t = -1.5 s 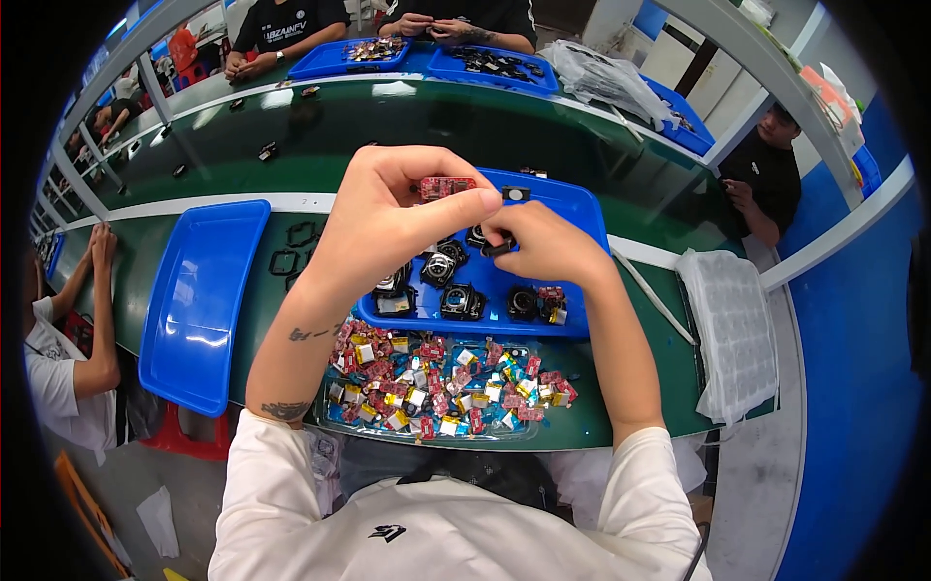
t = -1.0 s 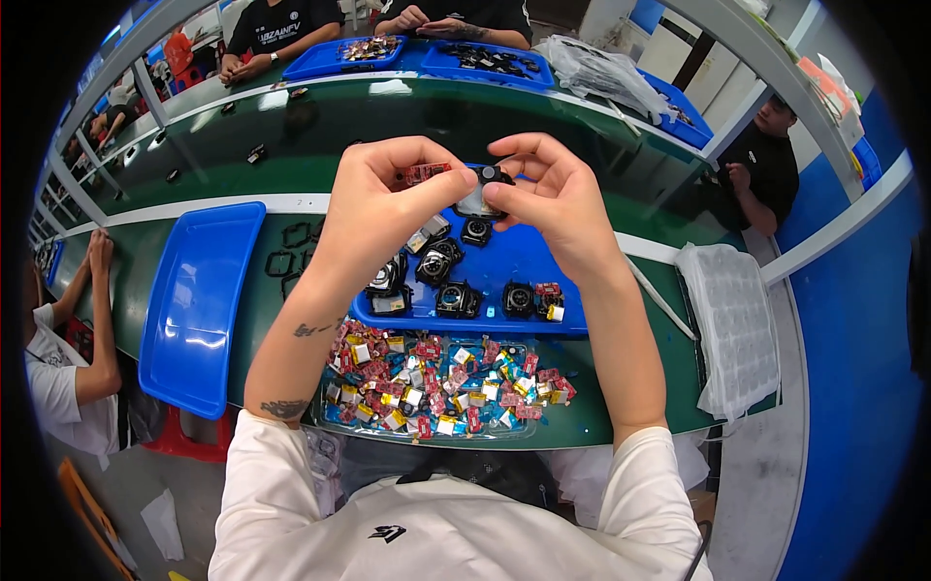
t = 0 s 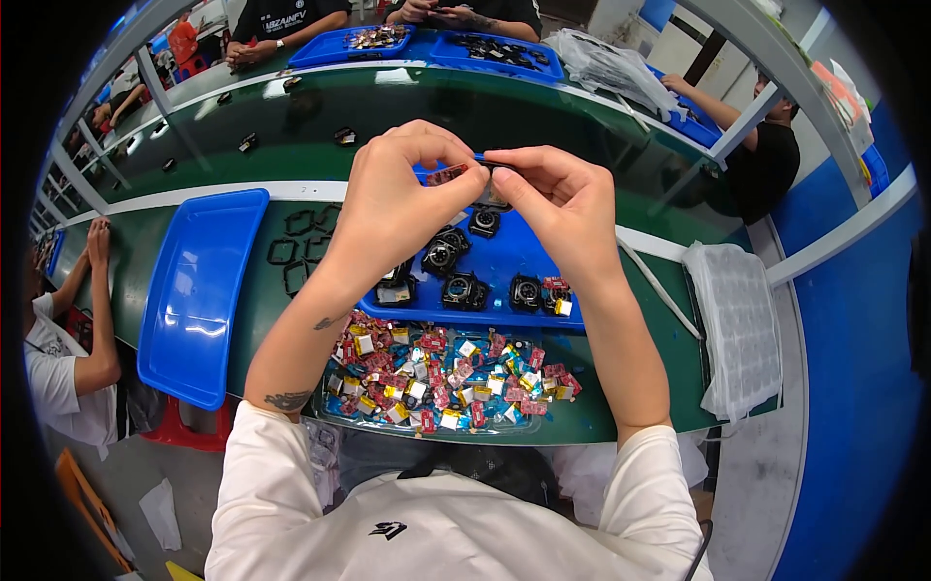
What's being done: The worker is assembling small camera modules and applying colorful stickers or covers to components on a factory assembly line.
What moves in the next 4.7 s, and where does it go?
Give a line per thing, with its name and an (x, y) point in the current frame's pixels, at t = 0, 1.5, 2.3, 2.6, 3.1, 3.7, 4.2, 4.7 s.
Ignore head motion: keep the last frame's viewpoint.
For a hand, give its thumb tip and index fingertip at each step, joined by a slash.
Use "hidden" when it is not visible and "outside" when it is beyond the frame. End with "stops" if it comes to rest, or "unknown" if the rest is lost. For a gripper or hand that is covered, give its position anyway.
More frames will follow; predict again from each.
red circuit board with battery: (444, 174) (596, 153) hidden hidden hidden hidden hidden hidden
black plastic housing: (490, 171) (600, 145) hidden hidden hidden hidden hidden hidden
red circuit board with battery: hidden hidden hidden hidden (484, 305) (500, 165) (481, 208) (466, 199)
left hand: (477, 175)/(471, 173) (392, 73)/(397, 87) (458, 111)/(459, 130) (489, 152)/(484, 154) (476, 296)/(472, 275) (479, 204)/(501, 170) (500, 218)/(491, 213) (509, 217)/(500, 216)
right hand: (499, 174)/(489, 158) (609, 143)/(613, 144) (561, 269)/(541, 260) (468, 345)/(456, 328) (500, 308)/(505, 302) (518, 210)/(532, 197) (533, 204)/(531, 194) (543, 202)/(533, 213)

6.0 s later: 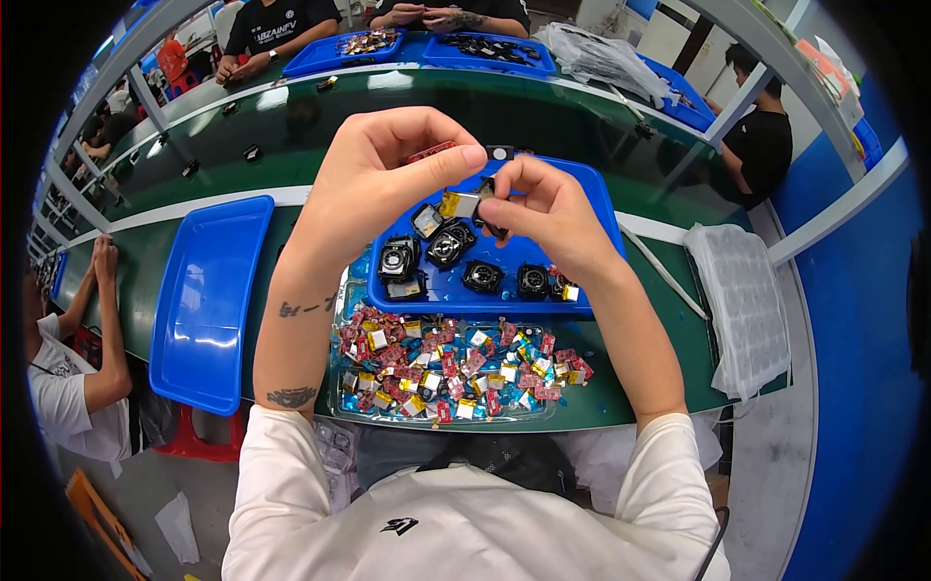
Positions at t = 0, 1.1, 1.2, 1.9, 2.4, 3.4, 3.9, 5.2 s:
red circuit board with battery: (432, 153) (469, 180) (469, 180) (489, 182) (495, 165) (532, 185) (523, 163) hidden
black plastic housing: (492, 208) (507, 178) (507, 179) (508, 174) (522, 165) (554, 178) (532, 161) hidden
left hand: (479, 159)/(472, 162) (485, 167)/(479, 172) (485, 166)/(479, 171) (496, 170)/(487, 173) (501, 168)/(497, 164) (527, 200)/(519, 201) (500, 162)/(486, 155) (448, 106)/(448, 122)
right hand: (479, 215)/(502, 204) (508, 177)/(500, 149) (507, 177)/(500, 149) (514, 172)/(511, 153) (523, 165)/(523, 139) (543, 178)/(561, 158) (533, 161)/(537, 136) (520, 316)/(481, 293)

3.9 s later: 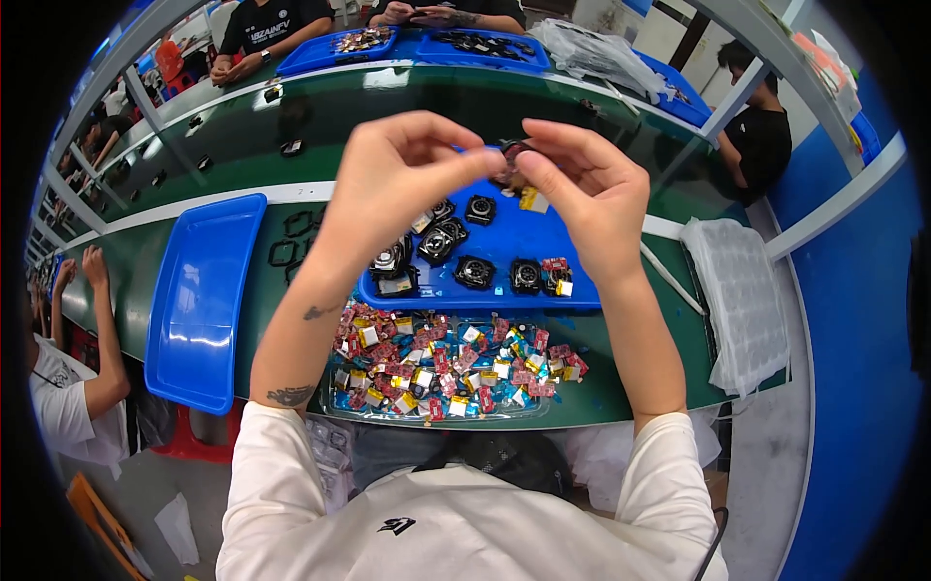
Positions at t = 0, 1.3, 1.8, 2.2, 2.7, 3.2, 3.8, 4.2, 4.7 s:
red circuit board with battery: hidden hidden (408, 372) (475, 231) (529, 189) (482, 181) (457, 179) (463, 188) (460, 191)
left hand: (490, 159)/(477, 152) (435, 101)/(437, 118) (465, 129)/(463, 139) (485, 210)/(472, 194) (497, 203)/(509, 189) (479, 192)/(486, 173) (499, 197)/(495, 193) (508, 199)/(503, 202) (499, 206)/(492, 204)
right hand: (524, 157)/(528, 132) (514, 315)/(473, 291) (430, 373)/(415, 352) (498, 237)/(496, 225) (543, 180)/(519, 169) (530, 199)/(541, 171) (536, 182)/(529, 178) (541, 188)/(525, 203) (508, 212)/(507, 204)

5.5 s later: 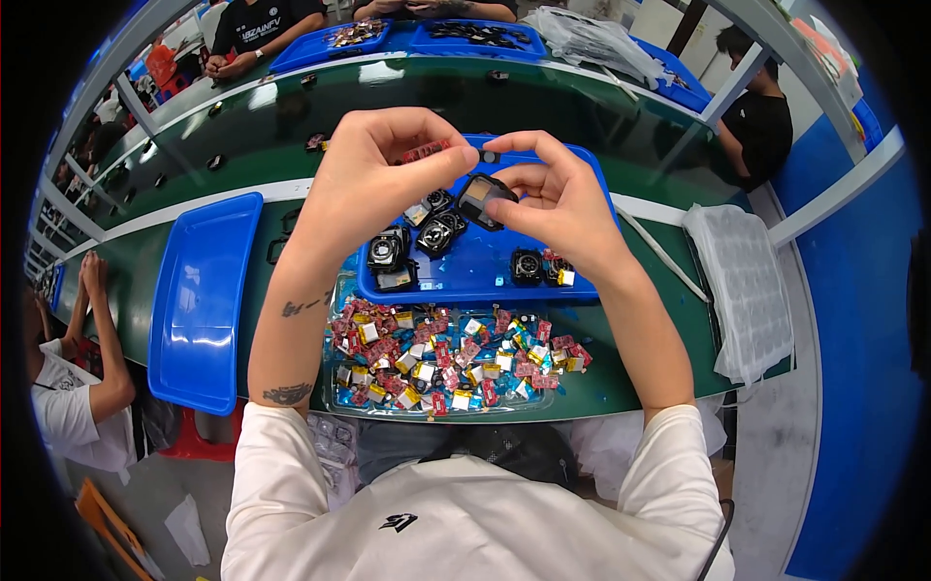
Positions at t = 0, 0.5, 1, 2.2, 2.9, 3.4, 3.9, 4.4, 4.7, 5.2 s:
red circuit board with battery: (425, 151) (445, 167) (454, 177) (515, 169) (521, 167) (454, 95) (551, 137) stops
black plastic housing: (486, 200) (513, 181) (509, 182) (532, 173) (545, 172) (472, 99) (544, 132) hidden hidden hidden
left hand: (468, 159)/(460, 161) (487, 161)/(480, 165) (488, 169)/(489, 166) (512, 183)/(505, 181) (517, 179)/(496, 158) (449, 103)/(448, 97) (544, 130)/(528, 124) (550, 124)/(536, 127) (430, 273)/(422, 262) (375, 344)/(362, 313)
right hand: (489, 207)/(487, 160) (514, 180)/(502, 145) (503, 179)/(492, 151) (537, 159)/(538, 137) (540, 172)/(535, 150) (586, 139)/(583, 106) (713, 117)/(710, 103) (682, 111)/(676, 118) (613, 132)/(606, 127) (573, 167)/(574, 160)

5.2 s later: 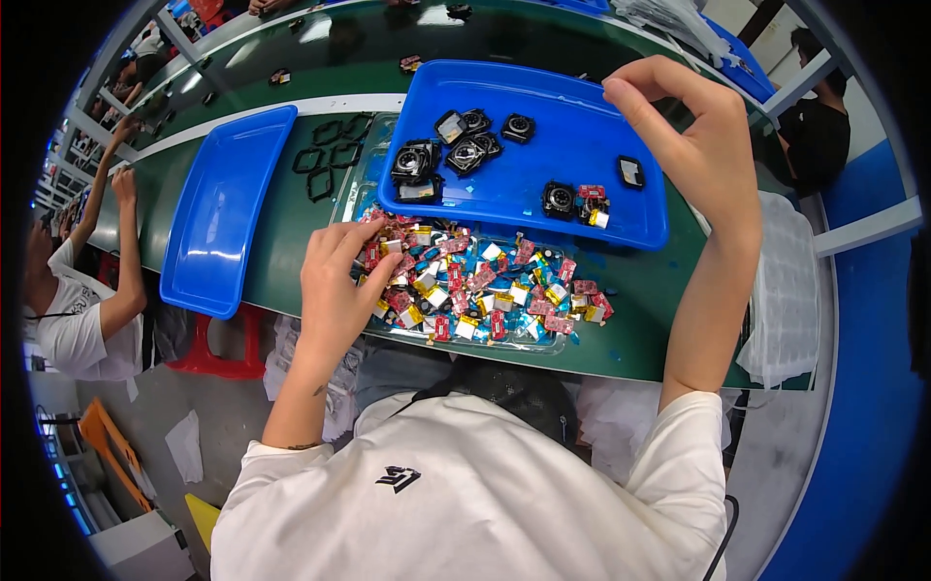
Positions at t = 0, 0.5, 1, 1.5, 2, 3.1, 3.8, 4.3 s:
red circuit board with battery: (592, 196) (592, 196) (592, 196) (592, 196) (595, 194) (586, 87) (537, 93) (519, 79)
left hand: (389, 258)/(379, 225) (468, 280)/(479, 256) (432, 258)/(422, 231) (438, 276)/(443, 253) (561, 201)/(560, 174) (555, 112)/(569, 110) (548, 111)/(542, 96) (566, 100)/(561, 103)
right hand: (617, 90)/(619, 86) (593, 100)/(594, 95) (585, 118)/(587, 111) (605, 174)/(604, 159) (599, 190)/(604, 178) (594, 85)/(594, 88) (600, 93)/(593, 86) (609, 92)/(595, 107)

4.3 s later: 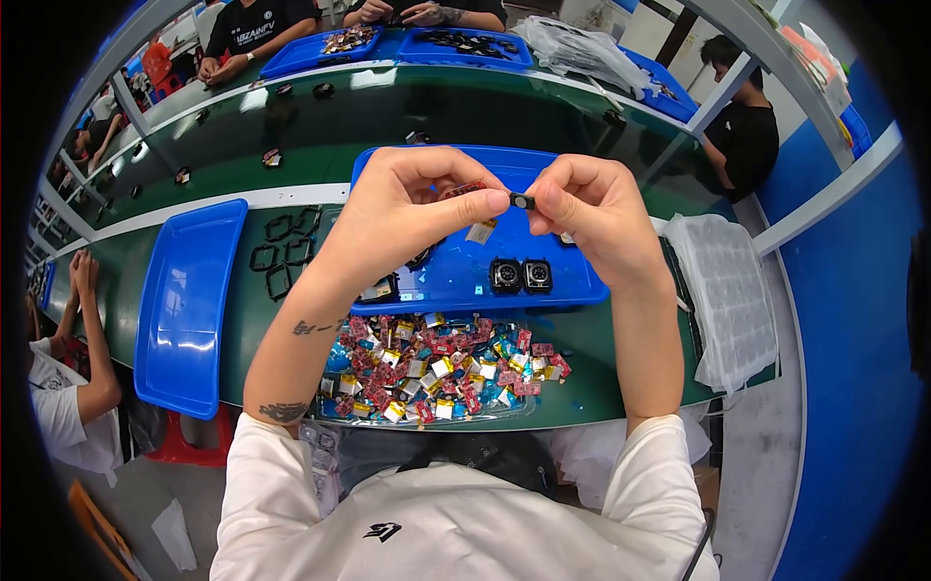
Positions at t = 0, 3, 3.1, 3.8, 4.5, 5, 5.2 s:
red circuit board with battery: (463, 193) hidden hidden (75, 281) (386, 168) (443, 170) (433, 166)
black plastic housing: (367, 260) (367, 260) (367, 260) (413, 225) (482, 178) (487, 189) (479, 189)
right hand: (543, 189)/(530, 200) (382, 278)/(374, 227) (383, 287)/(374, 230) (379, 291)/(371, 258) (479, 188)/(476, 153) (479, 200)/(468, 173) (469, 199)/(465, 173)

